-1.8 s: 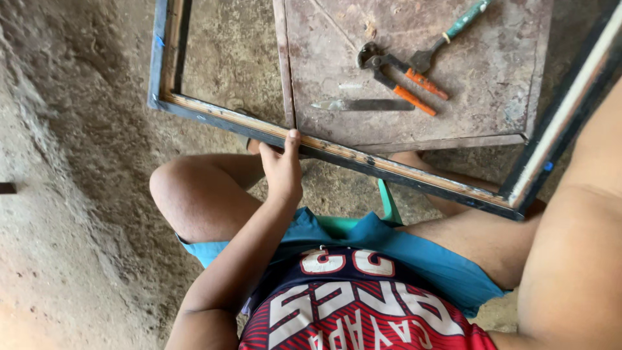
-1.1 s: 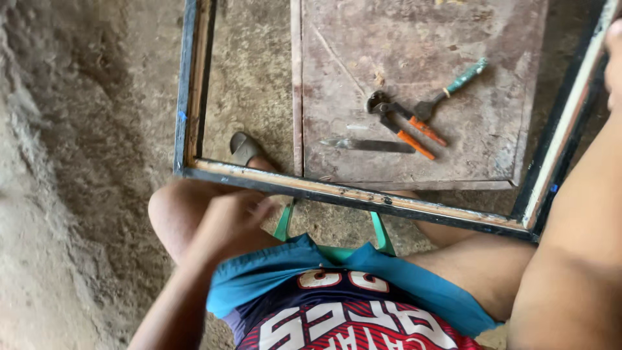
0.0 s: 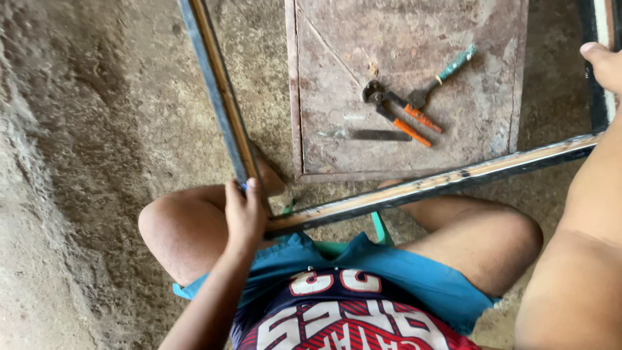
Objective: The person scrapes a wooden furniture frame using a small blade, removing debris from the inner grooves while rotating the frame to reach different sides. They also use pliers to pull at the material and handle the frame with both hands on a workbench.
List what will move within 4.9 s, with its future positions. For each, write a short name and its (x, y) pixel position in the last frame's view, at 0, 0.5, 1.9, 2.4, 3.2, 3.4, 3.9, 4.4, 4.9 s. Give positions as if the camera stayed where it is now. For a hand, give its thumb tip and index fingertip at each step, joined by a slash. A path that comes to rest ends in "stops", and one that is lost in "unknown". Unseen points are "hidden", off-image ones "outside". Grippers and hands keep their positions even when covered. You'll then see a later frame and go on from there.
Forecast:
black-painted wooden frame: (432, 185) (454, 171) (416, 161) (440, 145) (423, 155) (446, 165) (406, 138) (414, 139) (413, 136)
small flat steel blade: (367, 134) (367, 134) (367, 134) (367, 134) (348, 138) (350, 147) (353, 173) (335, 183) (329, 178)
left hand: (254, 179)/(248, 177) (279, 178)/(279, 172) (300, 159)/(294, 154) (290, 174)/(277, 155) (295, 174)/(280, 157) (297, 185)/(277, 165) (285, 214)/(286, 206) (285, 197)/(284, 193) (281, 191)/(279, 188)
right hand: (565, 48)/(585, 34) (552, 22)/outside unknown

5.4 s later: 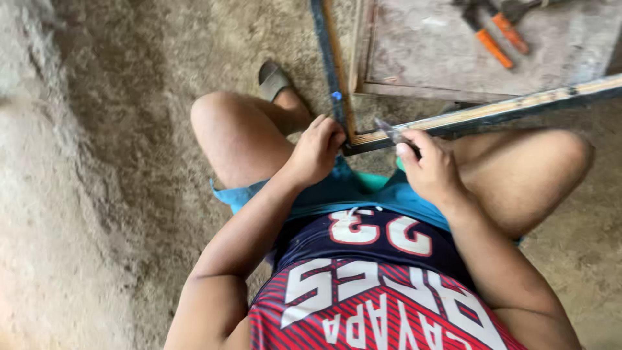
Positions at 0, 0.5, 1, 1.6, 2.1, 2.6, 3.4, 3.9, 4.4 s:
black-painted wooden frame: (505, 109) (476, 122) (471, 124) (466, 123) (463, 120) (515, 111) (476, 130) (480, 133) (469, 129)
small flat steel blade: (403, 142) (401, 142) (388, 135) (381, 141) (386, 140) (458, 57) (452, 65) stops
orange-handled pincer pliers: (491, 26) (491, 26) (491, 26) (491, 26) (491, 26) (491, 26) (514, 37) (376, 161) (343, 159)
left hand: (340, 134)/(338, 133) (349, 123)/(340, 117) (363, 116)/(352, 105) (364, 117)/(350, 112) (363, 117)/(350, 111) (358, 153)/(367, 138) (357, 155)/(354, 153) (343, 92)/(334, 88) (359, 101)/(351, 90)
right hand: (400, 145)/(403, 133) (392, 150)/(387, 141) (376, 144)/(382, 140) (374, 145)/(392, 148) (373, 144)/(391, 147) (458, 57)/(462, 55) (522, 47)/(527, 46) (414, 181)/(408, 159) (384, 179)/(392, 148)

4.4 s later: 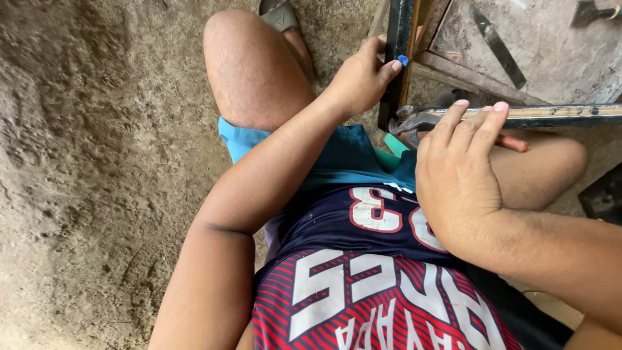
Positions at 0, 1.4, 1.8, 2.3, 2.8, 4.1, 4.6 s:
black-painted wooden frame: (554, 116) (513, 113) (602, 91) (602, 91) (564, 97) (551, 89) (549, 87)
small flat steel blade: (499, 48) (499, 48) (499, 48) (499, 48) (499, 48) (437, 101) (437, 100)
orange-handled pincer pliers: (437, 123) (501, 61) (458, 116) (554, 81) hidden (557, 44) (557, 44)
left hand: (398, 63)/(386, 48) (396, 62)/(393, 44) (434, 110)/(459, 73) (405, 82)/(414, 65) (396, 116)/(406, 106) (382, 125)/(380, 97) (387, 126)/(382, 98)
right hand: (438, 155)/(454, 122) (514, 72)/(517, 62) (451, 124)/(446, 118) (529, 89)/(536, 79) unknown

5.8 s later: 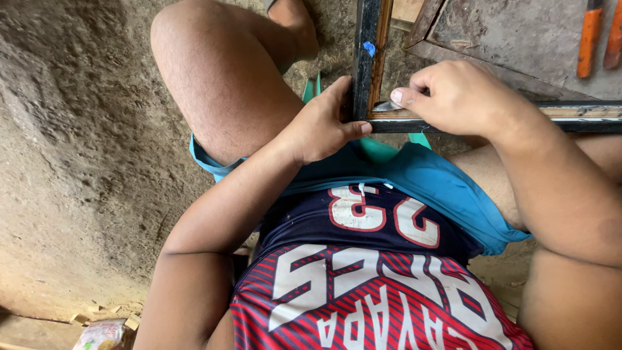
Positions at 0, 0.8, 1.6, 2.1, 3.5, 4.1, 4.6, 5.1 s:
black-painted wooden frame: (569, 117) outside (580, 151) (620, 153) (602, 170) (582, 157) (566, 145) (589, 154)
small flat steel blade: (424, 93) (517, 38) (499, 18) stops
orange-handled pincer pliers: (603, 24) (603, 24) (603, 24) (603, 24) (439, 127) (407, 118) (392, 113) (380, 117)
left hand: (372, 129)/(370, 88) (363, 117)/(357, 78) (367, 117)/(365, 79) (371, 119)/(367, 82) (375, 117)/(372, 78) (379, 113)/(372, 84) (377, 111)/(368, 84) (372, 112)/(367, 86)
right hand: (397, 97)/(417, 101) (499, 49)/(510, 27) (379, 107)/(390, 105) (376, 109)/(385, 101) (481, 154)/(465, 134) (435, 154)/(436, 114) (437, 147)/(421, 92) (427, 109)/(417, 80)

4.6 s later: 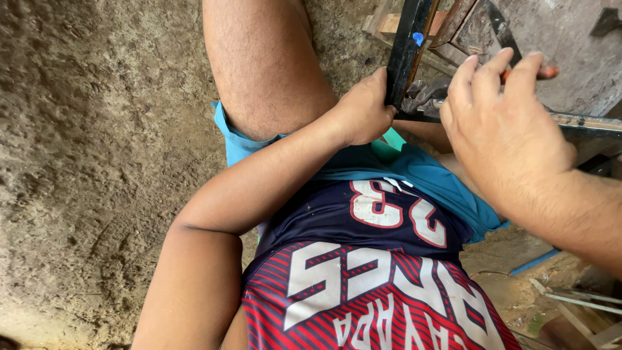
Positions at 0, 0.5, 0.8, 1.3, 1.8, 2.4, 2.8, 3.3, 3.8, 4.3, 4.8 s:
black-painted wooden frame: (583, 124) (603, 129) (443, 117) (498, 118) (606, 126) (578, 122) (594, 125) (589, 125) (557, 123) (574, 125) (543, 120)
orange-handled pincer pliers: (439, 95) (436, 94) (438, 90) (507, 86) (470, 88) (451, 96) (444, 94) (430, 96) (425, 95) (421, 94) (502, 44)
right hand: (476, 127)/(466, 79) (478, 90)/(475, 63) (480, 72)/(496, 64) (528, 85)/(498, 56) (499, 105)/(499, 93) (476, 125)/(468, 81) (474, 115)/(473, 88) (477, 117)/(472, 83) (470, 118)/(461, 74) (463, 100)/(467, 89) (523, 63)/(532, 54)

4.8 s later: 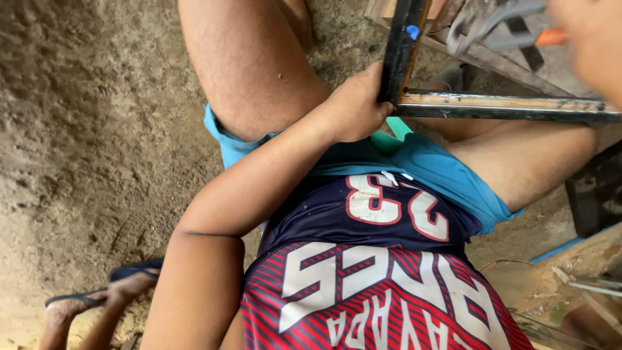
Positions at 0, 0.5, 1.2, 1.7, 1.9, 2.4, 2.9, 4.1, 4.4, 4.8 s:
black-painted wooden frame: (554, 109) (518, 109) (567, 103) (559, 99) (560, 98) (553, 100) (553, 98) (562, 96) (569, 96) (560, 99)
small flat steel blade: (522, 34) (522, 34) (490, 68) (472, 54) (472, 52) (472, 58) (464, 62) (430, 84) stops
orange-handled pincer pliers: (505, 29) (582, 22) (598, 22) (598, 22) (598, 22) (598, 22) hidden hidden hidden hidden
left hand: (390, 106)/(385, 76) (381, 113)/(379, 66) (389, 115)/(382, 65) (388, 115)/(380, 64) (387, 116)/(379, 64) (387, 116)/(378, 61) stops
right hand: (531, 48)/(541, 38) (525, 44)/(546, 22) (466, 71)/(459, 58) (438, 76)/(444, 69) (439, 75)/(445, 68) (435, 79)/(441, 78) (432, 83)/(435, 81) (427, 84)/(423, 86) stops

